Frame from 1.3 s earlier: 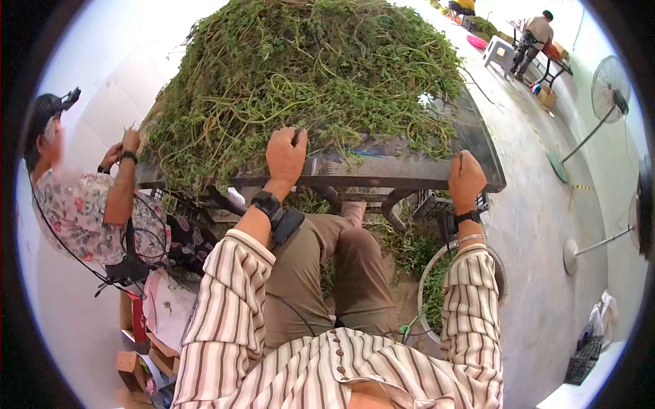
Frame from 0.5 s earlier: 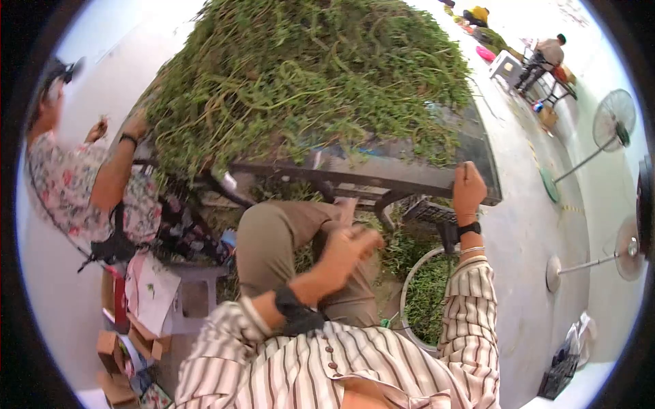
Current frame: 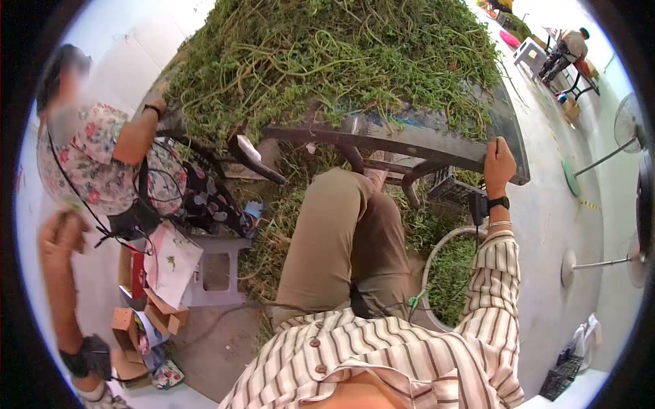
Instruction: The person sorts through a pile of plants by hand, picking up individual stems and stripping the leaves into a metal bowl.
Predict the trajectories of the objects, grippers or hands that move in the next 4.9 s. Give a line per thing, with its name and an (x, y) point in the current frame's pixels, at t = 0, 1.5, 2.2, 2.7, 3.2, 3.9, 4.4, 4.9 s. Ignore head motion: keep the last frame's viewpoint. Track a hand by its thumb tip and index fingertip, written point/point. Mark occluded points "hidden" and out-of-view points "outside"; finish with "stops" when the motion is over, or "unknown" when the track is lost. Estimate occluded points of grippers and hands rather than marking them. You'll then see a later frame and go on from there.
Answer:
leafy green sprig: hidden hidden (340, 81) (346, 32) (355, 60) hidden hidden hidden
left hand: (82, 219)/(87, 211) (402, 59)/(408, 58) (345, 47)/(366, 51) (330, 53)/(352, 57) (340, 52)/(362, 56) (364, 54)/(385, 61) (365, 58)/(384, 64) (364, 68)/(352, 61)
right hand: (492, 138)/(495, 149) (422, 65)/(416, 66) (351, 81)/(345, 73) (357, 30)/(354, 30) (374, 54)/(369, 51) (382, 103)/(380, 99) (407, 74)/(398, 75) (383, 30)/(379, 25)

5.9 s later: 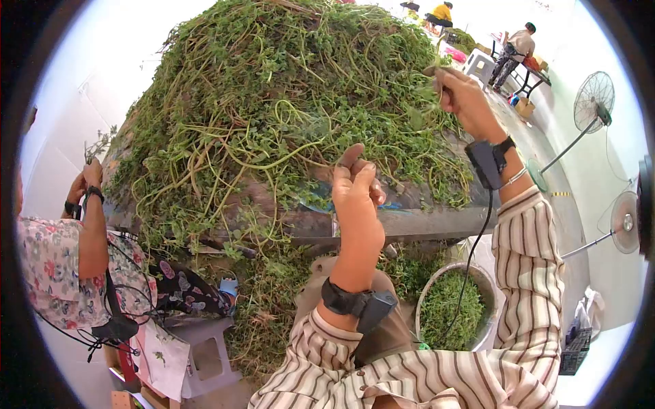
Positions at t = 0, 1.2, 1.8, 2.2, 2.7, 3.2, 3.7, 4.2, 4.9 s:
forked green plant stem: (428, 90) (385, 162) (399, 182) (417, 174) (392, 152) (387, 155) (380, 152) (331, 190) (331, 202)
left hand: (369, 166)/(360, 149) (376, 146)/(379, 149) (368, 143)/(373, 144) (406, 160)/(403, 160) (373, 142)/(378, 141) (365, 144)/(369, 142) (349, 144)/(357, 141) (289, 159)/(304, 153) (287, 159)/(297, 153)
right hand: (442, 72)/(429, 72) (391, 169)/(394, 181) (437, 217)/(439, 231) (449, 192)/(456, 196) (449, 184)/(438, 185) (410, 204)/(404, 213) (432, 210)/(429, 211) (418, 152)/(408, 147) (331, 157)/(328, 157)

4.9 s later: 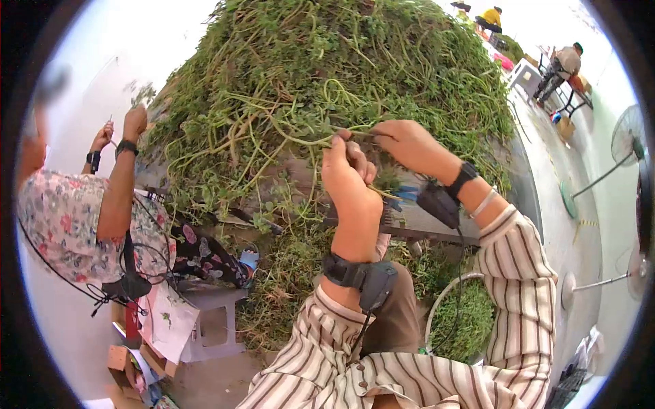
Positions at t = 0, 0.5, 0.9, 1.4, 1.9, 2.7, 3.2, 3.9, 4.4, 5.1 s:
forked green plant stem: (372, 188) (370, 184) (369, 181) (369, 177) (355, 173) (352, 178) (353, 176) (421, 133) (413, 140) (396, 170)
long curved green stem: (312, 142) (319, 142) (315, 144) (317, 111) (317, 125) (294, 124) (295, 128) hidden hidden hidden
left hand: (334, 138)/(344, 133) (337, 140)/(342, 142) (338, 140)/(348, 144) (336, 135)/(345, 129) (310, 138)/(323, 130) (309, 136)/(321, 128) (307, 141)/(319, 132) (439, 139)/(437, 134) (389, 120)/(410, 129) (346, 128)/(368, 138)
right hand: (378, 143)/(374, 143) (381, 146)/(384, 149) (377, 125)/(368, 119) (383, 107)/(383, 100) (380, 136)/(383, 135) (328, 119)/(332, 118) (394, 51)/(393, 62) (440, 98)/(430, 109) (440, 153)/(427, 141) (427, 177)/(420, 169)

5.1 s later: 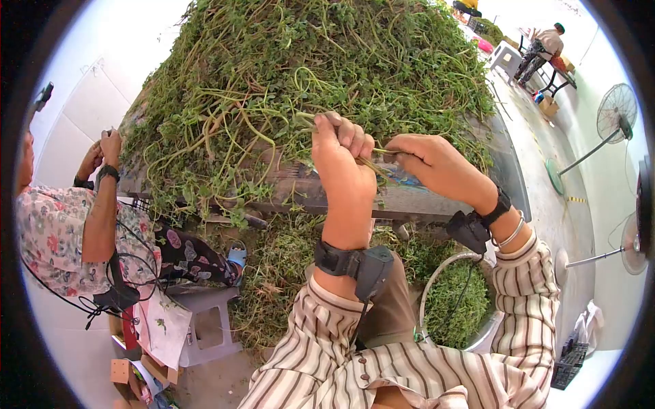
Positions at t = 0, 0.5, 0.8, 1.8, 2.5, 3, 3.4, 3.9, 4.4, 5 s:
forked green plant stem: (368, 153) (371, 151) (361, 153) (378, 161) (391, 160) (369, 161) (405, 164) (455, 185) (474, 258) hidden
left hand: (313, 115)/(336, 123) (319, 114)/(340, 123) (304, 117)/(324, 121) (325, 113)/(346, 122) (344, 116)/(365, 125) (313, 116)/(335, 123) (385, 121)/(404, 133) (424, 134)/(438, 144) (402, 128)/(417, 141) (354, 120)/(373, 128)
right hand: (401, 159)/(395, 151) (406, 150)/(394, 141) (435, 136)/(424, 124) (406, 174)/(394, 169) (438, 143)/(427, 140) (479, 135)/(470, 132) (419, 177)/(423, 171) (462, 213)/(469, 216) (474, 291)/(474, 301) (503, 227)/(500, 227)

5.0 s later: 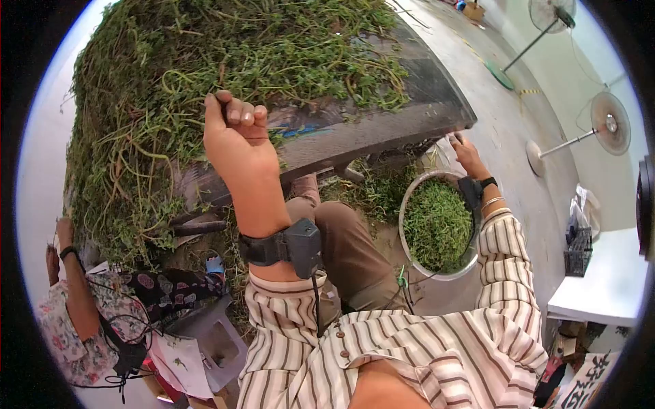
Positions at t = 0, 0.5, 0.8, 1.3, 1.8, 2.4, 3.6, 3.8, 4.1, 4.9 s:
small thin sprig: hidden hidden hidden (360, 71) (414, 33) hidden hidden hidden hidden hidden
clump of leafy stems: hidden hidden hidden hidden hidden hidden hidden (379, 59) (372, 60) (429, 4)
left hand: (205, 101)/(223, 99) (193, 110)/(208, 103) (197, 109)/(212, 101) (198, 104)/(215, 99) (208, 99)/(227, 94) (210, 97)/(230, 93) (213, 96)/(230, 93) (213, 97)/(232, 93) (216, 95)/(237, 91) (221, 94)/(238, 92)
right hand: (451, 137)/(450, 138) (407, 133)/(399, 131) (337, 93)/(326, 66) (368, 86)/(358, 68) (424, 36)/(415, 39) (383, 54)/(378, 43) (408, 41)/(419, 48) (384, 55)/(412, 58) (363, 59)/(384, 51) outside

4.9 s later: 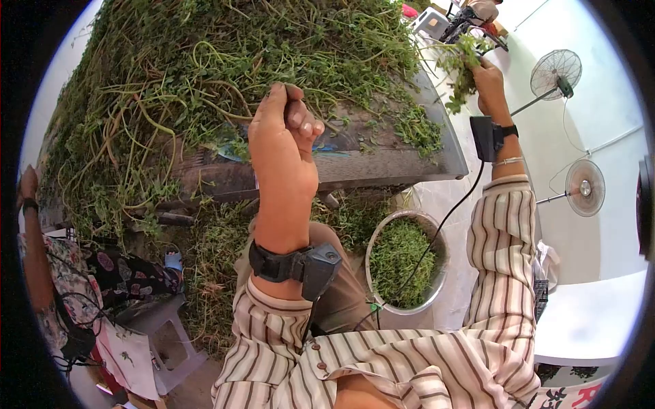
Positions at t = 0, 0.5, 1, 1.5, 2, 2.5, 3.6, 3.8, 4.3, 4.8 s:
handful of loose green leaves: (418, 131) (418, 131) (411, 123) (431, 253) hidden hidden hidden hidden hidden hidden
left hand: (274, 87)/(294, 92) (271, 87)/(294, 91) (281, 88)/(303, 94) (276, 90)/(296, 95) (289, 92)/(308, 99) (329, 70)/(346, 79) (227, 80)/(245, 86) (227, 78)/(246, 83) (204, 90)/(218, 94) (160, 109)/(173, 110)
right hand: (468, 57)/(462, 58) (429, 85)/(429, 77) (401, 131)/(408, 112) (464, 231)/(466, 225) (437, 125)/(433, 118) (420, 119)/(415, 108) (304, 33)/(310, 30) (311, 32)/(315, 32) outside (184, 10)/outside

